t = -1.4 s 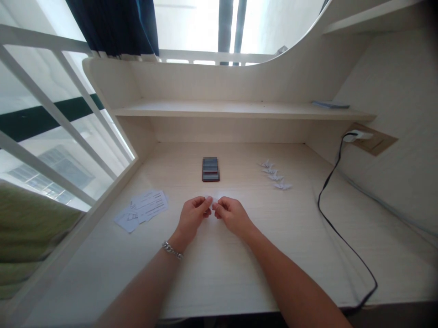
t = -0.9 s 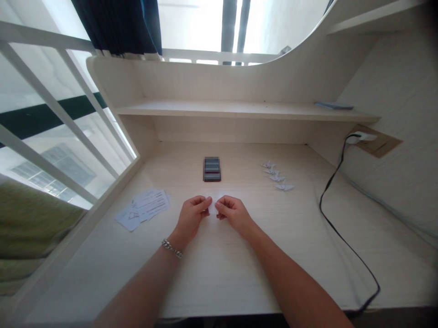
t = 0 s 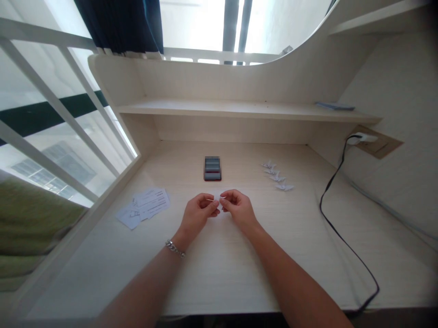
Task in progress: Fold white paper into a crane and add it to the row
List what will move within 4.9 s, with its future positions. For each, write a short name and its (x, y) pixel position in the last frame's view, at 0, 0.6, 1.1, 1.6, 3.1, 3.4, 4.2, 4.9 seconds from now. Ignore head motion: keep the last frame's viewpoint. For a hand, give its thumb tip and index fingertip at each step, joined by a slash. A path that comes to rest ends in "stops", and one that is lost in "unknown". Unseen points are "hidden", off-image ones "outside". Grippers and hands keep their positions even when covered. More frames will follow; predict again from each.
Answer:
left hand: (219, 203)/(216, 201) (216, 201)/(212, 193) (216, 201)/(213, 194) (216, 205)/(216, 201) (212, 198)/(209, 198) (216, 200)/(212, 197) (215, 200)/(212, 195) (209, 196)/(208, 194)
right hand: (220, 200)/(221, 196) (220, 199)/(218, 193) (220, 199)/(221, 194) (223, 195)/(220, 201) (213, 207)/(216, 212) (217, 199)/(219, 204) (214, 202)/(216, 209) (217, 201)/(218, 207)

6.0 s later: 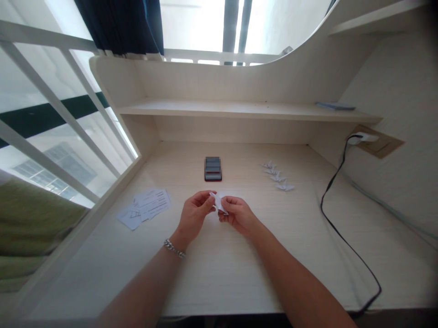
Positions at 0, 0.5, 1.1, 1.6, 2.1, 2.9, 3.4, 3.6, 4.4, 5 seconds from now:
left hand: (214, 199)/(215, 194) (214, 200)/(212, 196) (218, 204)/(212, 199) (218, 203)/(215, 199) (219, 204)/(219, 209) (220, 203)/(219, 207) (219, 203)/(218, 208) (217, 203)/(217, 206) (215, 200)/(213, 205) (210, 198)/(205, 193)
right hand: (223, 201)/(222, 208) (221, 201)/(220, 206) (220, 199)/(219, 207) (221, 197)/(222, 206) (223, 196)/(222, 198) (220, 201)/(223, 210) (220, 202)/(222, 210) (220, 200)/(221, 206) (216, 209)/(218, 211) (217, 205)/(218, 199)

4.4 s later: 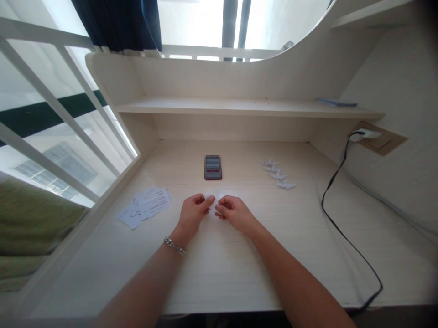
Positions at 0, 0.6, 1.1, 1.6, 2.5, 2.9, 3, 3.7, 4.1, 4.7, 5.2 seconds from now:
left hand: (215, 198)/(213, 203) (210, 196)/(205, 191) (216, 200)/(208, 194) (217, 200)/(213, 195) (218, 202)/(217, 196) (219, 204)/(217, 198) (220, 204)/(218, 199) (221, 206)/(219, 203) stops
right hand: (216, 207)/(218, 210) (217, 204)/(218, 197) (218, 201)/(219, 203) (220, 199)/(222, 202) (220, 202)/(220, 197) (220, 203)/(220, 199) stops

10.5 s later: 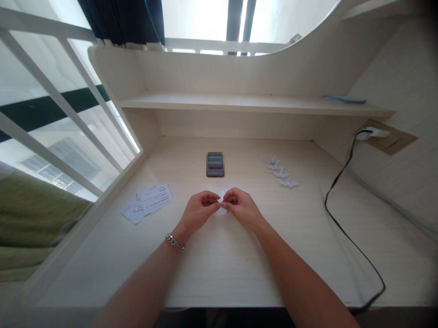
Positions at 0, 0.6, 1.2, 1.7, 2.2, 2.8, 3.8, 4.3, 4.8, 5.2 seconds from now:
right hand: (222, 204)/(225, 200) (223, 204)/(225, 199) (224, 207)/(224, 204) (226, 210)/(225, 206) (230, 211)/(224, 206) (227, 208)/(226, 203) (224, 200)/(224, 195) stops

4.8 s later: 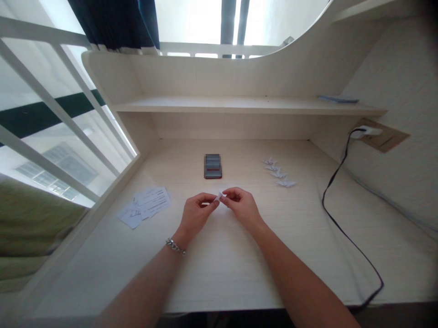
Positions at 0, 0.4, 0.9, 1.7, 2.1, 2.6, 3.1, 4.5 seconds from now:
right hand: (222, 198)/(223, 195) (221, 200)/(222, 194) (221, 205)/(218, 199) (221, 206)/(220, 203) (220, 205)/(219, 203) (222, 202)/(219, 201) (222, 203)/(220, 199) (222, 202)/(223, 202)

